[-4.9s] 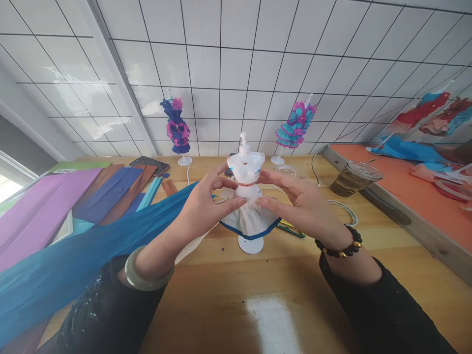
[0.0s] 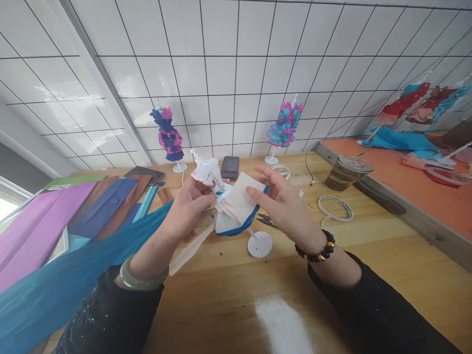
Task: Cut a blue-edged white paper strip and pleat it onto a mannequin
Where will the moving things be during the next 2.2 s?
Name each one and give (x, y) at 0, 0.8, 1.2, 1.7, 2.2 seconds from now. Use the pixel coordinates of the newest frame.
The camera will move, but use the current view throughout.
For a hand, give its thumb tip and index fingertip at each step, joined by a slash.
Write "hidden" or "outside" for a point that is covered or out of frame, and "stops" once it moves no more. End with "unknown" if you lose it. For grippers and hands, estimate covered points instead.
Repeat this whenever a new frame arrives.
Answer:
small mannequin with blue-edged white paper skirt: (228, 201) (211, 197) (207, 201) (215, 200) (217, 206)
yellow and black thread snips: (271, 222) (277, 225) (282, 228) (280, 243) (266, 258)
left hand: (219, 195)/(219, 176) (205, 189)/(200, 176) (203, 188)/(199, 181) (213, 197)/(199, 163) (217, 205)/(200, 157)
right hand: (250, 190)/(254, 168) (278, 225)/(275, 218) (295, 235)/(283, 227) (282, 243)/(270, 240) (267, 246)/(256, 260)

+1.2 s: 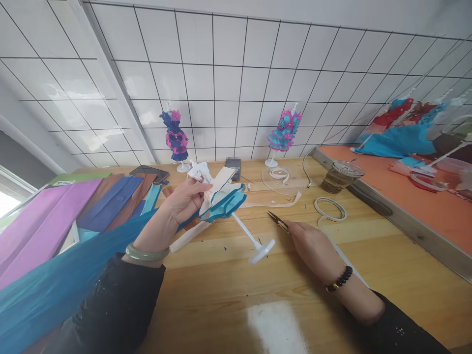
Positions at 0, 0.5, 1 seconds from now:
small mannequin with blue-edged white paper skirt: (217, 197) (225, 196) (228, 200)
yellow and black thread snips: (282, 224) (283, 234) (271, 245)
left hand: (214, 185)/(209, 178) (224, 192)/(211, 162) (229, 199)/(213, 157)
right hand: (294, 232)/(282, 225) (285, 233)/(273, 233) (272, 235)/(261, 250)

